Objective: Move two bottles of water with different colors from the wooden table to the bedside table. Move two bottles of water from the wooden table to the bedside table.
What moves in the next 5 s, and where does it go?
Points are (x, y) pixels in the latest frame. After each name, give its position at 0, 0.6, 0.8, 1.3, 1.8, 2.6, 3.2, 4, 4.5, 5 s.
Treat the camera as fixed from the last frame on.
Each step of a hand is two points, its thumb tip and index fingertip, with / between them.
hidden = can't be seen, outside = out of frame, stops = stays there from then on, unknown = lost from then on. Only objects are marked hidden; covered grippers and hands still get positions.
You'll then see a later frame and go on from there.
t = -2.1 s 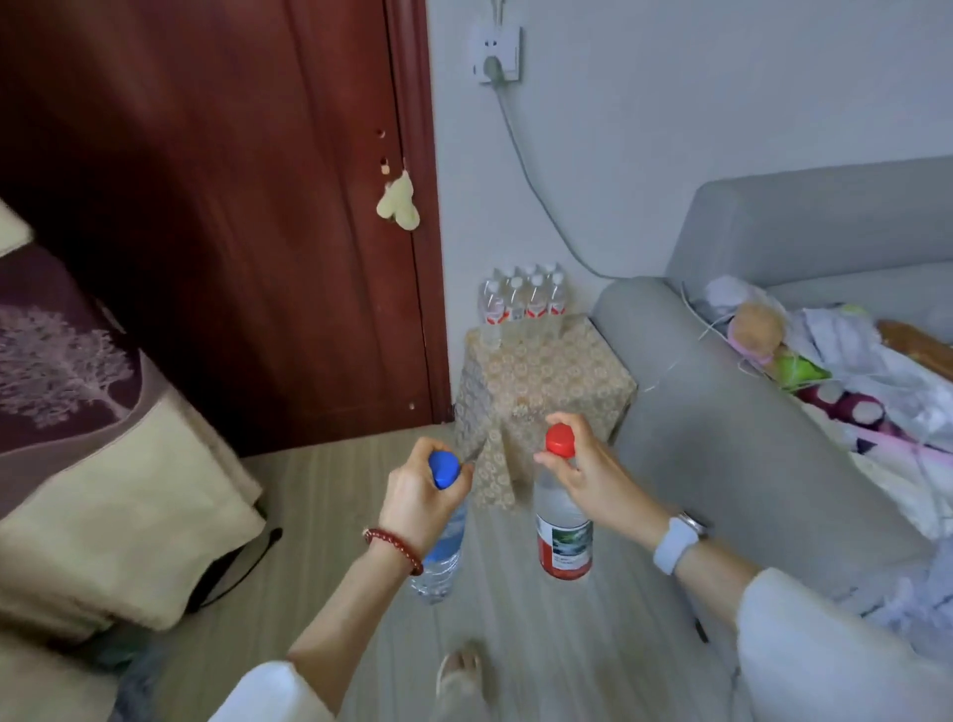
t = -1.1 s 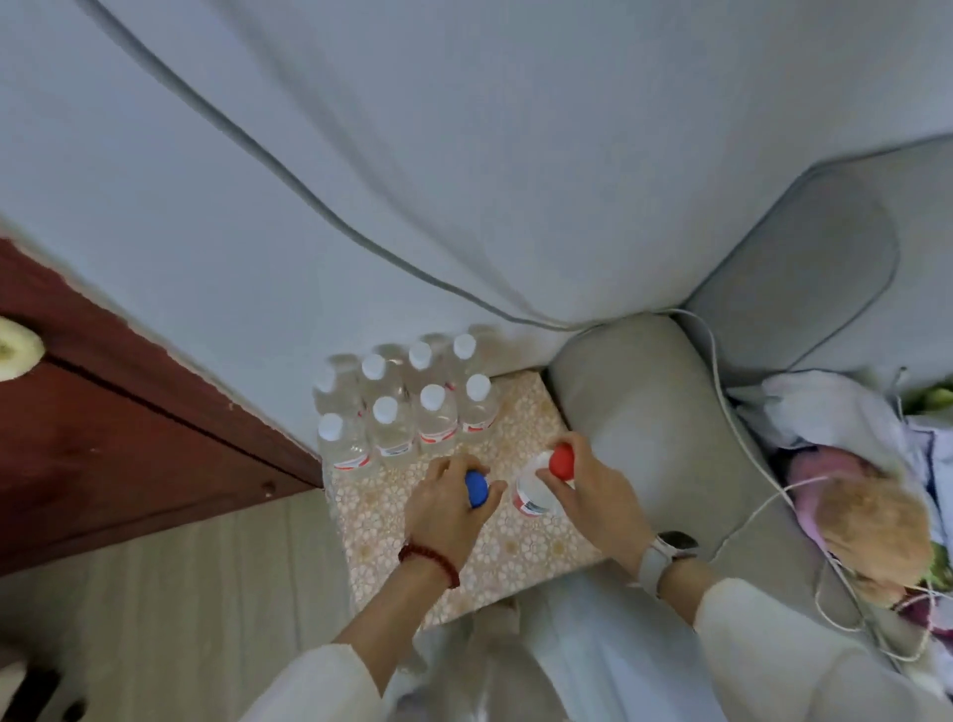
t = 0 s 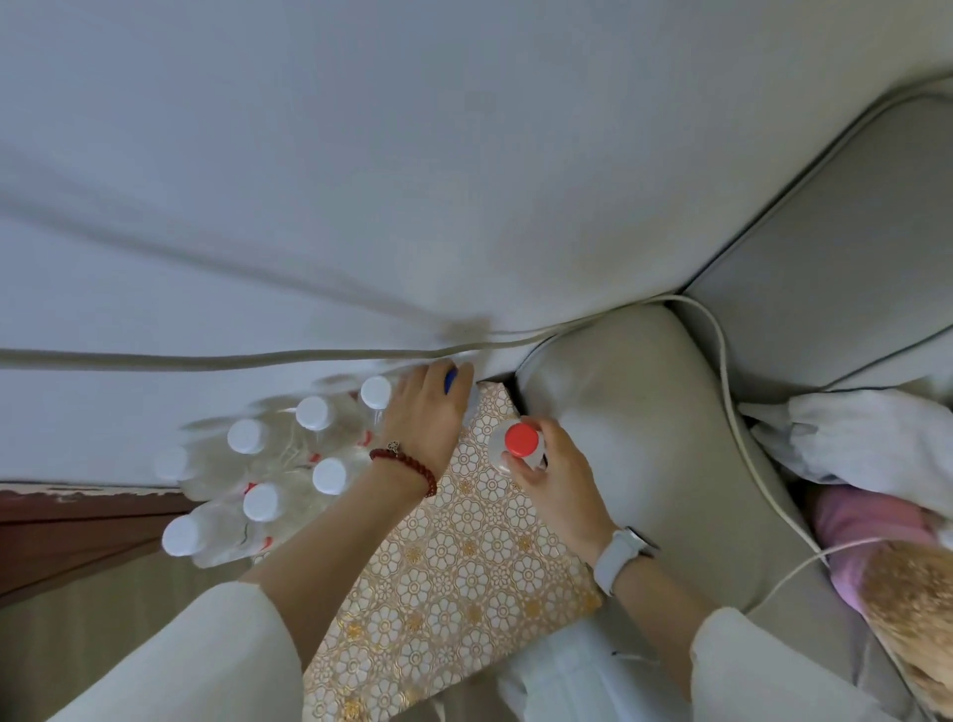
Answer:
small water bottle with dark blue cap and blue label: (462, 396) (440, 388) stops
water bottle with red cap: (515, 445) (466, 435) (464, 437) (461, 443) hidden hidden hidden hidden hidden hidden
left hand: (429, 440)/(450, 387) (426, 461)/(413, 387) (431, 466)/(406, 384) (349, 469)/(320, 421) unknown
right hand: (499, 448)/(515, 421) (445, 441)/(463, 419) (440, 443)/(457, 420) (441, 432)/(434, 396) unknown

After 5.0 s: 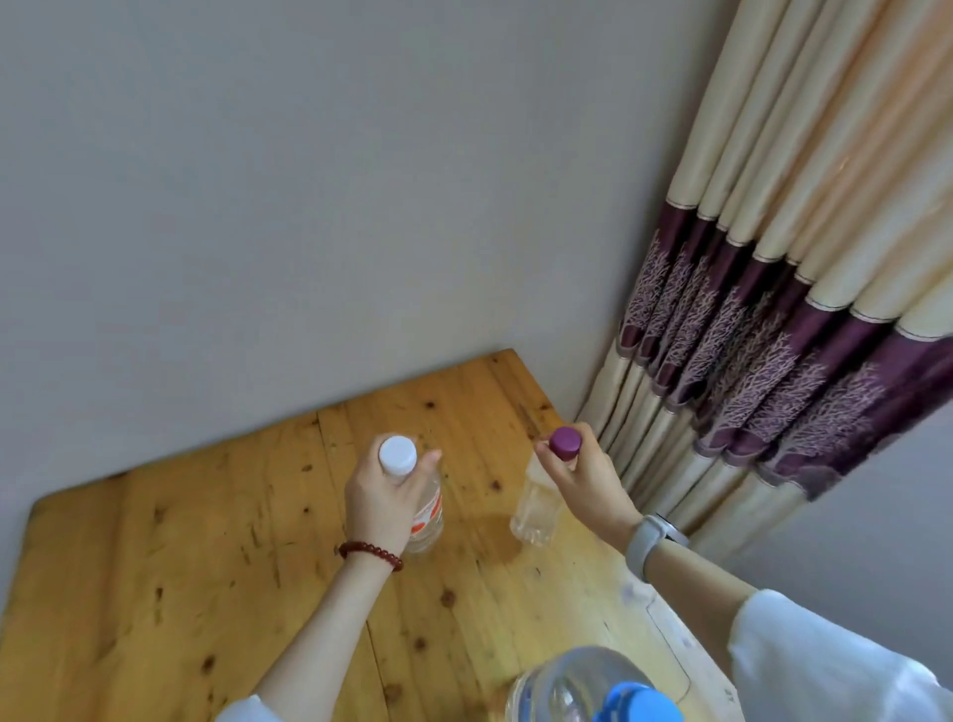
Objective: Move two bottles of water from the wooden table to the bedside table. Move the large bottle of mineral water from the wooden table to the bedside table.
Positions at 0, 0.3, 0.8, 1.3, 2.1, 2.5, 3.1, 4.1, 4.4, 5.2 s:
clear water bottle with white cap and red-white label: (414, 499) (539, 406) hidden hidden hidden hidden hidden hidden hidden hidden
clear bottle with purple cap: (545, 488) (782, 435) hidden hidden hidden hidden hidden hidden hidden hidden
left hand: (436, 452)/(412, 446) (630, 304)/(551, 312) unknown
right hand: (535, 441)/(549, 441) (797, 354)/(832, 353) unknown

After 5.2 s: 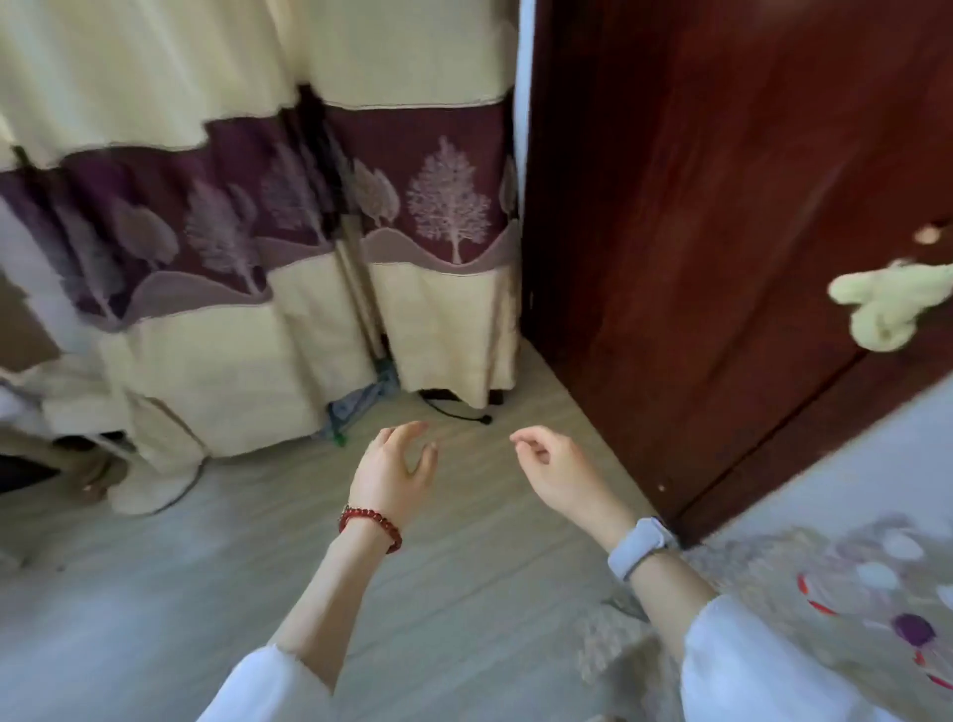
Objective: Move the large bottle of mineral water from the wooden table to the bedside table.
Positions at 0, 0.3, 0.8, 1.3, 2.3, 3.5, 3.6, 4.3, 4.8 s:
left hand: (440, 444)/(433, 425) outside outside unknown
right hand: (527, 444)/(514, 441) outside outside unknown

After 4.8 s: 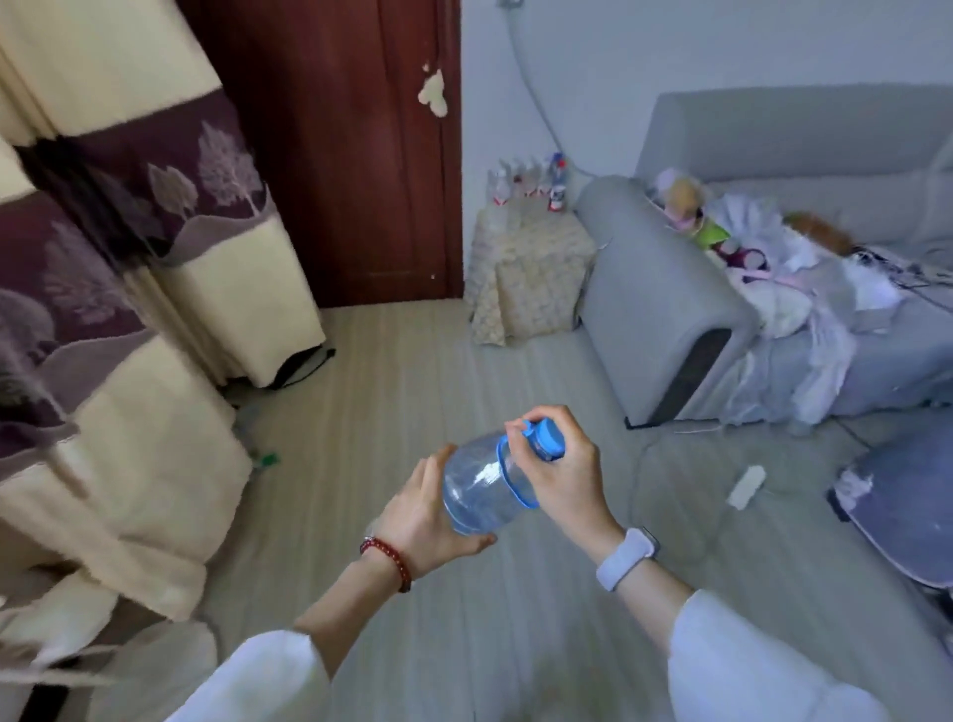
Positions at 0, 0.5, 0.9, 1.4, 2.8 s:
large water bottle with blue cap and handle: (488, 481) (571, 266) (568, 211) (559, 172) (538, 179)
left hand: (494, 538)/(457, 447) (579, 281)/(556, 240) (576, 217)/(556, 191) (543, 171)/(535, 164) (513, 182)/(507, 163)
right hand: (509, 432)/(522, 430) (593, 214)/(605, 206) (578, 164)/(587, 164) (561, 143)/(566, 140) (535, 156)/(538, 153)

